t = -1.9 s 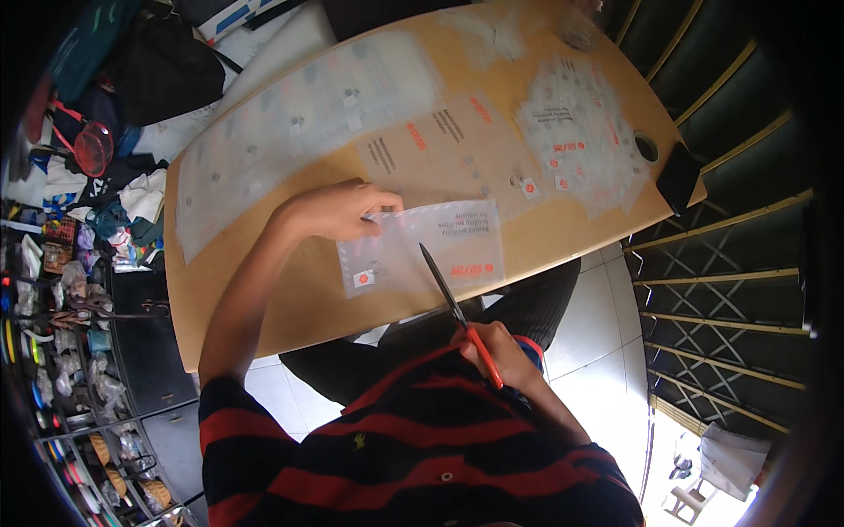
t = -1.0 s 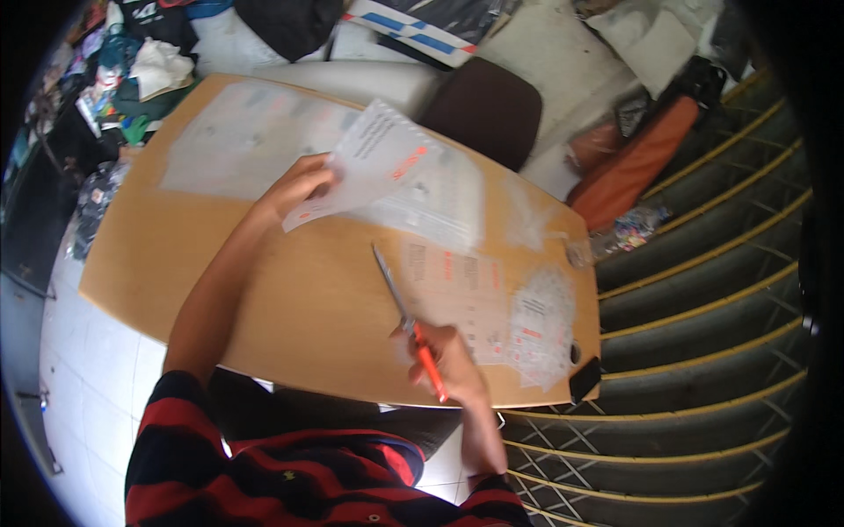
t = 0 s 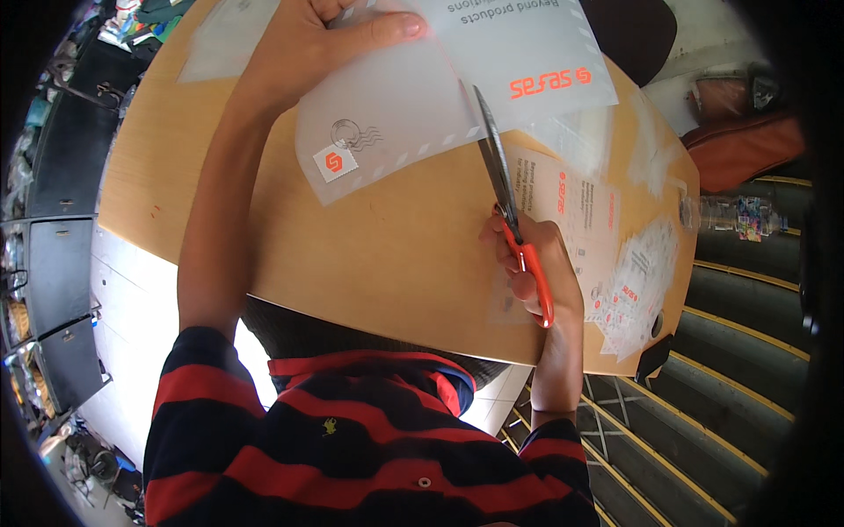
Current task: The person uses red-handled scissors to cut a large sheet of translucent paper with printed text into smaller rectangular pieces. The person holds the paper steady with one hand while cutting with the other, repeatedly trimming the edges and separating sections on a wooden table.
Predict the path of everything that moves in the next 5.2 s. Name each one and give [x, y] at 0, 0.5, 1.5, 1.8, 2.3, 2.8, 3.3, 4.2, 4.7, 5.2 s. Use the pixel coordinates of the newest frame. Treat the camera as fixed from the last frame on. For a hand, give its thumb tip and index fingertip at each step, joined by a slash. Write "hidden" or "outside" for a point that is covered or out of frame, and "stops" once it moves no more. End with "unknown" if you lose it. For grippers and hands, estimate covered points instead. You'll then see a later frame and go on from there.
translucent printed paper strip: [442, 79] [445, 85] [444, 79] [443, 81] [444, 79] [448, 83] [455, 99] [459, 120] [459, 129] [454, 152]
left hand: [404, 35]/[406, 32] [414, 39]/[417, 39] [412, 37]/[411, 47] [410, 39]/[409, 47] [423, 42]/[423, 50] [429, 49]/[425, 51] [445, 67]/[436, 63] [456, 88]/[459, 86] [472, 98]/[465, 101] [477, 119]/[473, 118]
right hand: [504, 272]/[497, 244] [500, 272]/[496, 245] [504, 271]/[498, 248] [504, 266]/[498, 251] [507, 254]/[503, 252] [507, 269]/[500, 251] [500, 261]/[505, 253] [506, 257]/[498, 246] [500, 255]/[496, 244] [498, 246]/[496, 248]

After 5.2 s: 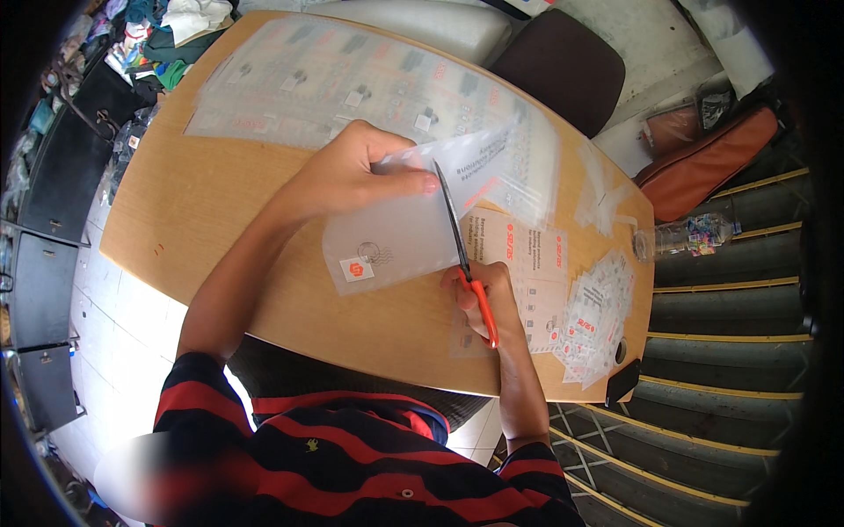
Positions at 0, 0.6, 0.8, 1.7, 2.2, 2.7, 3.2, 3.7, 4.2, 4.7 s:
red-handled scissors: [466, 265] [462, 265] [460, 265] [467, 244] [450, 235] [421, 224] [453, 215] [558, 248] [470, 448] [450, 449]
translucent printed paper strip: [411, 213] [397, 238] [396, 244] [331, 254] [312, 282] [375, 341] [578, 320] [591, 337] stops
translucent printed paper sheet: [493, 256] [493, 256] [493, 256] [493, 256] [493, 256] [493, 256] [493, 256] [448, 282] [404, 305] [424, 293]
translucent printed paper sheet: [542, 287] [542, 287] [542, 287] [542, 287] [542, 287] [542, 287] [542, 287] [511, 294] [483, 317] [495, 303]
left hand: [429, 187]/[427, 186] [433, 207]/[427, 205] [439, 210]/[432, 209] [377, 242]/[355, 229] [309, 354]/[361, 287] [377, 333]/[378, 294] [586, 308]/[594, 289] [425, 352]/[445, 326] [406, 384]/[436, 355] [427, 365]/[444, 355]
right hand: [455, 291]/[453, 293] [438, 289]/[462, 299] [439, 290]/[453, 300] [455, 267]/[455, 277] [431, 259]/[453, 278] [407, 254]/[422, 258] [438, 243]/[449, 260] [582, 249]/[513, 263] [485, 475]/[438, 459] [454, 466]/[424, 464]

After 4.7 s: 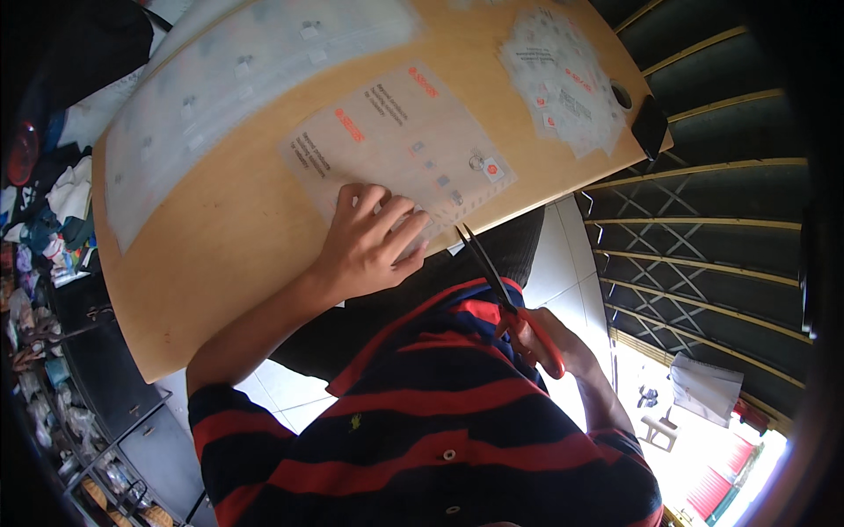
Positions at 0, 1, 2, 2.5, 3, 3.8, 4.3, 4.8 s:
red-handled scissors: [510, 308] [493, 291] [486, 279] [479, 270] [478, 261] [470, 248] [463, 237] [464, 231]
translucent printed paper sheet: [359, 182] [358, 176] [370, 182] [370, 187] [375, 193] [367, 196] [366, 199] [366, 203]
translucent printed paper sheet: [437, 136] [444, 144] [453, 150] [452, 154] [457, 158] [445, 152] [441, 149] [434, 148]
left hand: [415, 242]/[418, 219] [417, 256]/[431, 235] [430, 263]/[441, 249] [426, 269]/[435, 258] [427, 278]/[435, 265] [431, 281]/[437, 269] stops
right hand: [517, 325]/[503, 339] [490, 301]/[498, 343] [482, 283]/[490, 330] [473, 278]/[487, 324] [469, 261]/[484, 314] [464, 241]/[480, 303] [459, 227]/[476, 290] [460, 216]/[479, 283]

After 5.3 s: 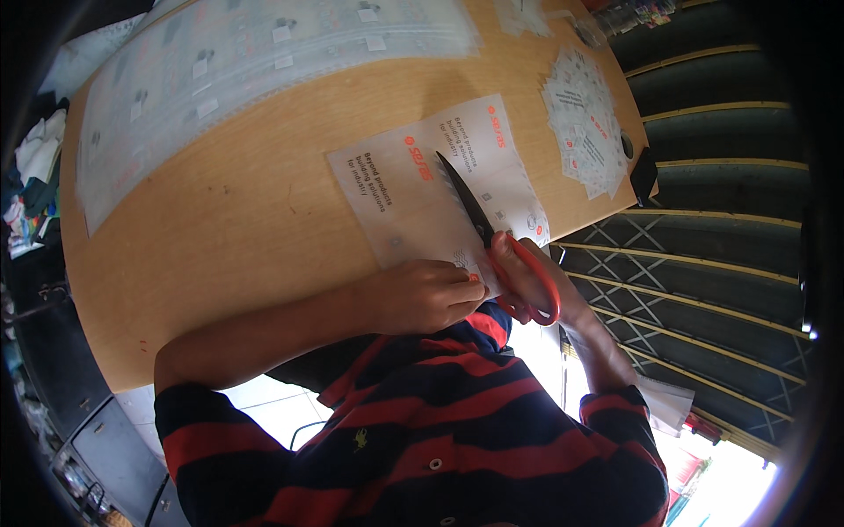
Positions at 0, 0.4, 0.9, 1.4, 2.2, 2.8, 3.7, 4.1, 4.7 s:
red-handled scissors: [492, 242] [487, 221] [475, 174] [501, 187] [515, 203] [494, 296] [474, 294] stops
translucent printed paper sheet: [405, 215] [408, 214] [423, 208] [442, 197] [432, 205] [398, 165] [415, 209] stops
left hand: [467, 309]/[474, 296] [464, 307]/[487, 292] [466, 302]/[486, 288] [398, 299]/[415, 290] [421, 181]/[406, 177] [365, 122]/[361, 135] [412, 171]/[402, 184] stops
right hand: [501, 229]/[508, 295] [497, 204]/[509, 274] [483, 139]/[496, 218] [516, 172]/[495, 242] [479, 232]/[480, 255] [515, 347]/[484, 321] [458, 325]/[463, 308] [451, 327]/[463, 307] [458, 323]/[465, 309]

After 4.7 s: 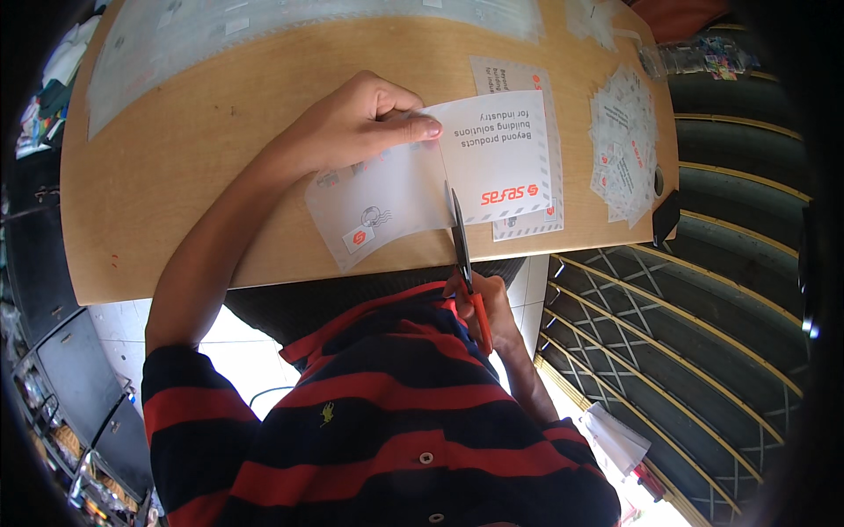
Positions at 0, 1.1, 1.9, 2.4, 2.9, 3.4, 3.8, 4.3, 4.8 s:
red-handled scissors: [468, 281] [468, 275] [464, 273] [463, 273] [462, 273] [461, 271] [458, 268] [453, 266] [493, 274]
translucent printed paper sheet: [429, 177] [431, 187] [428, 196] [423, 203] [419, 214] [411, 226] [398, 232] [383, 232] [407, 196]
left hand: [439, 135]/[422, 145] [443, 151]/[413, 162] [443, 163]/[423, 168] [439, 175]/[421, 179] [435, 181]/[406, 185] [438, 192]/[402, 195] [433, 196]/[397, 197] [422, 193]/[391, 193] [433, 152]/[408, 146]
right hand: [444, 308]/[454, 296] [451, 299]/[455, 299] [454, 307]/[453, 302] [455, 303]/[448, 300] [455, 306]/[447, 302] [459, 307]/[445, 303] [466, 303]/[439, 302] [436, 295]/[444, 304] [461, 294]/[466, 304]

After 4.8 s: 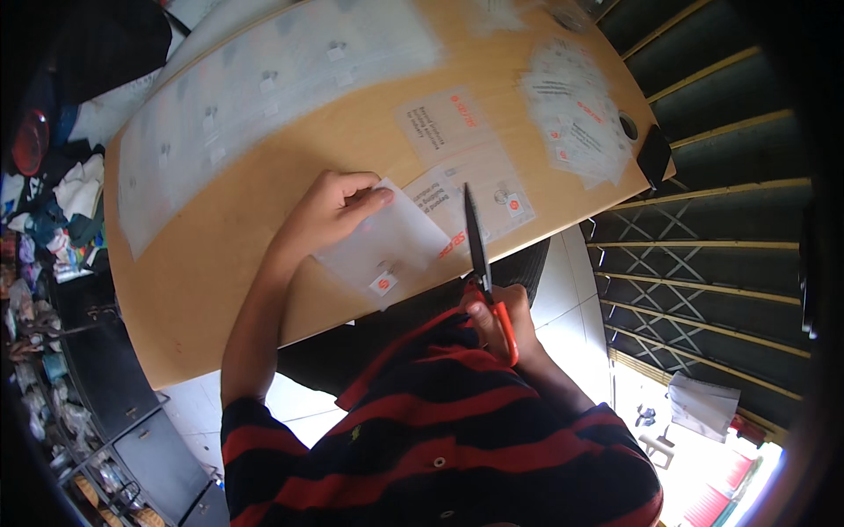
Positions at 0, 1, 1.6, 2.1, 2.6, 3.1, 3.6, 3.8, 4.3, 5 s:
red-handled scissors: [485, 283] [549, 282] [519, 301] [495, 332] [494, 339] [476, 326] [476, 328] [477, 328] [480, 328] [475, 323]
translucent printed paper sheet: [384, 244] [538, 132] [566, 126] stops
translucent printed paper sheet: [467, 161] [467, 161] [445, 195] [384, 239] [379, 232] [406, 245] [407, 250] stops
left hand: [389, 202]/[371, 205] [517, 113]/[514, 90] [423, 247]/[442, 227] [397, 299]/[385, 209] [369, 286]/[361, 219] [421, 290]/[397, 235] [435, 297]/[400, 236] [434, 297]/[400, 238] [433, 297]/[401, 238] [418, 296]/[407, 249]
right hand: [457, 310]/[473, 317] [532, 290]/[520, 306] [538, 327]/[500, 338] [498, 365]/[487, 346] [495, 382]/[487, 353] [473, 354]/[471, 344] [473, 360]/[474, 353] [474, 360]/[475, 355] [472, 359]/[475, 354] [473, 347]/[481, 356]

